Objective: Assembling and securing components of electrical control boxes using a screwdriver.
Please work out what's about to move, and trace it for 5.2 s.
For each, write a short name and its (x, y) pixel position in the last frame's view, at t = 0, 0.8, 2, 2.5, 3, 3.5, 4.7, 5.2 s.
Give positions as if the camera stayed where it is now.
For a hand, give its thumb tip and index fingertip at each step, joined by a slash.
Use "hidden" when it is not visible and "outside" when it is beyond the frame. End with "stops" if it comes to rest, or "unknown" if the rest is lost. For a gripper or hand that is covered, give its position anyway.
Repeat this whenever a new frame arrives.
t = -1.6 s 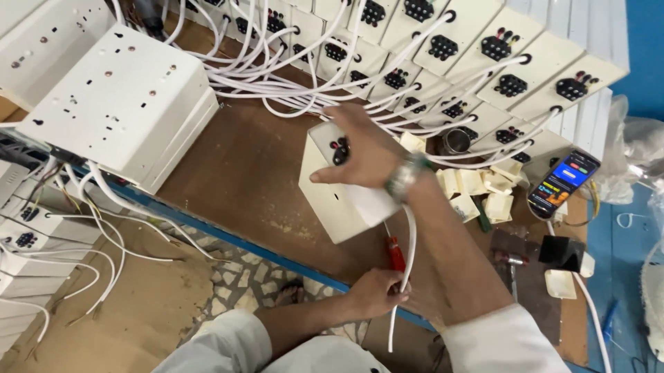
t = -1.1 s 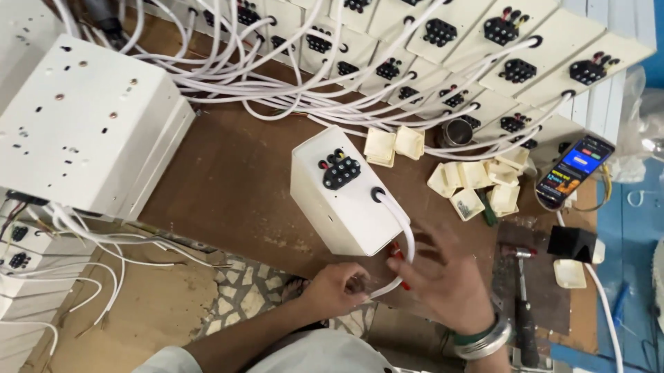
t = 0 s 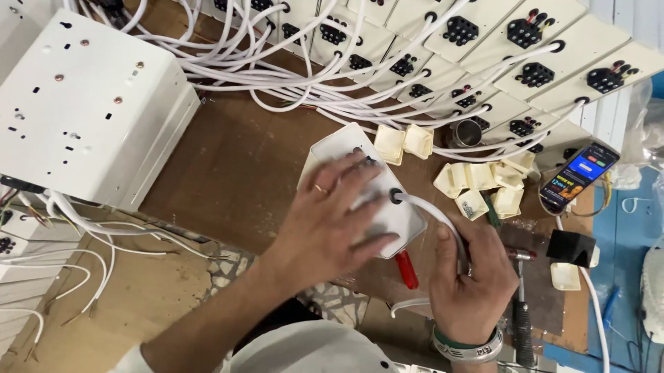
cream plastic terminal cover: (389, 144) (389, 144) (389, 144) (389, 144) (389, 144) (389, 144) (395, 130) (451, 235)
left hand: (391, 241)/(387, 207) (390, 229)/(388, 191) (366, 235)/(345, 188) (391, 270)/(375, 229) (394, 280)/(369, 250) (394, 268)/(367, 239) (315, 279)/(285, 255) (404, 285)/(391, 231)
right hand: (445, 225)/(454, 219) (436, 198)/(442, 184) (428, 274)/(447, 256) (443, 308)/(455, 289) (467, 325)/(475, 306) (483, 300)/(489, 288) (378, 142)/(389, 130) (461, 275)/(452, 253)

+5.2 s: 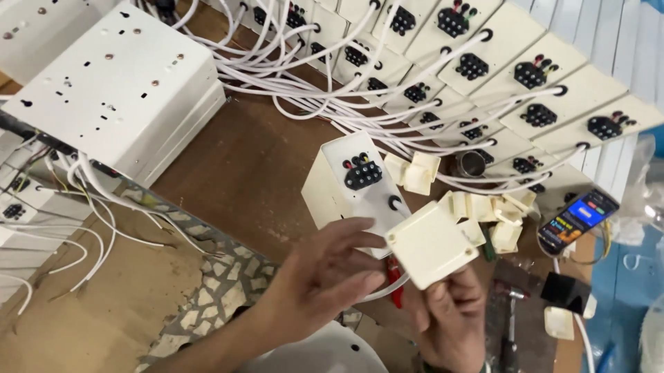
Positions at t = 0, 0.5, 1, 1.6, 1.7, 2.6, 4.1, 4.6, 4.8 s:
cream plastic terminal cover: (431, 245) (334, 265) (379, 205) (362, 180) (362, 180) (331, 184) stops
red-handled screwdriver: (394, 275) (394, 275) (394, 275) (394, 275) (394, 275) (394, 275) (530, 330) (546, 352) (545, 343)
left hand: (375, 281)/(372, 230) (320, 253)/(331, 228) (302, 234)/(311, 198) (312, 233)/(308, 204) (315, 231)/(312, 203) (327, 244)/(328, 229) (468, 336)/(468, 328) (456, 322)/(460, 316) (458, 322)/(456, 315)
right hand: (436, 285)/(431, 263) (333, 299)/(364, 245) (361, 227)/(403, 190) (346, 202)/(388, 177) (344, 202)/(388, 177) (421, 260)/(448, 246) (556, 370)/(538, 356) outside outside

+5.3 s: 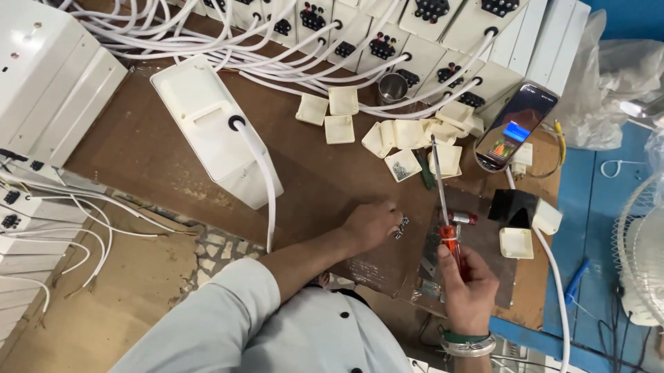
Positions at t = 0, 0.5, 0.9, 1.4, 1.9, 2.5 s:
red-handled screwdriver: (445, 218) (448, 216) (414, 218) (438, 240) (458, 251) (438, 245)
left hand: (395, 229)/(393, 224) (392, 226)/(389, 222) (380, 218)/(379, 216) (349, 196)/(356, 206) (337, 194)/(350, 203) (328, 187)/(337, 199)
right hand: (444, 250)/(444, 251) (447, 248)/(446, 251) (418, 248)/(423, 243) (477, 264)/(472, 252) (503, 280)/(502, 263) (471, 283)/(473, 255)

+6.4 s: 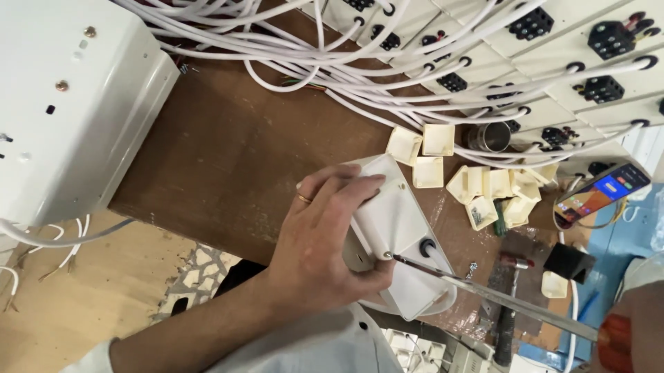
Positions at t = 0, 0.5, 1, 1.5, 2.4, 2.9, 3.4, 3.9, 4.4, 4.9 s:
cream plastic terminal cover: (384, 216) (380, 228) (377, 227) (377, 224) (374, 218) (378, 219) (381, 216) (380, 217) (378, 221) (380, 223)
red-handled screwdriver: hidden hidden (511, 300) (516, 274) (529, 237) (524, 242) (516, 252) (512, 271) (508, 248) (508, 295)
small metal screw: hidden hidden (383, 260) (377, 259) (399, 231) (394, 238) (385, 249) (375, 260) (379, 255) (366, 292)
left hand: (385, 258)/(372, 182) (379, 273)/(368, 191) (378, 269)/(367, 191) (378, 264)/(363, 188) (377, 258)/(361, 184) (381, 263)/(366, 186) (383, 260)/(369, 184) (382, 261)/(368, 186) stops

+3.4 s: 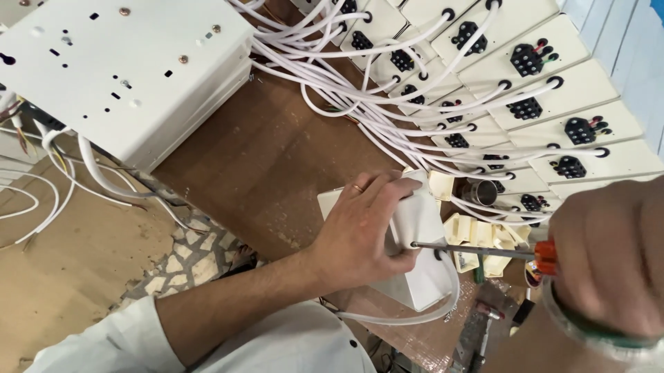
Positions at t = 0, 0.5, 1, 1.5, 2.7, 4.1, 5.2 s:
red-handled screwdriver: (529, 256) (531, 260) (523, 250) (537, 260) (532, 264) (540, 244) (549, 231)
small metal screw: (414, 245) (418, 245) (426, 251) (428, 261) (444, 263) (426, 254) (402, 238)
right hand: outside (640, 270)/(635, 281) outside/(656, 282) outside outside outside (636, 230)/(659, 214)

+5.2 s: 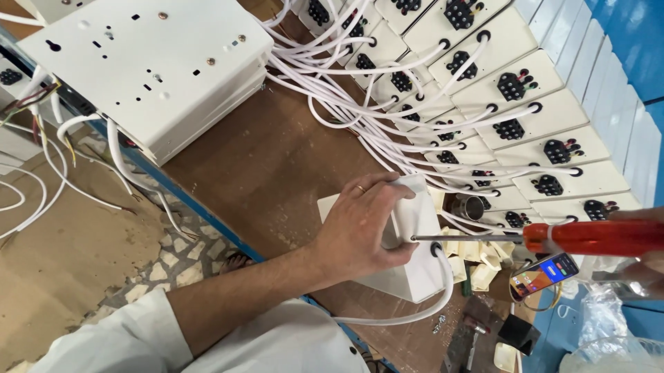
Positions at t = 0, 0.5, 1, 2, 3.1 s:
cream plastic terminal cover: (415, 214) (414, 212) (407, 200) (416, 209) (416, 209)
red-handled screwdriver: (534, 238) (529, 227) (614, 315) outside outside
left hand: (412, 249)/(409, 192) (411, 244)/(408, 188) (404, 232)/(395, 179) (446, 348)/(448, 340) (453, 346)/(450, 340)
right hand: (609, 235)/(626, 223) (622, 213)/(629, 225) outside outside outside

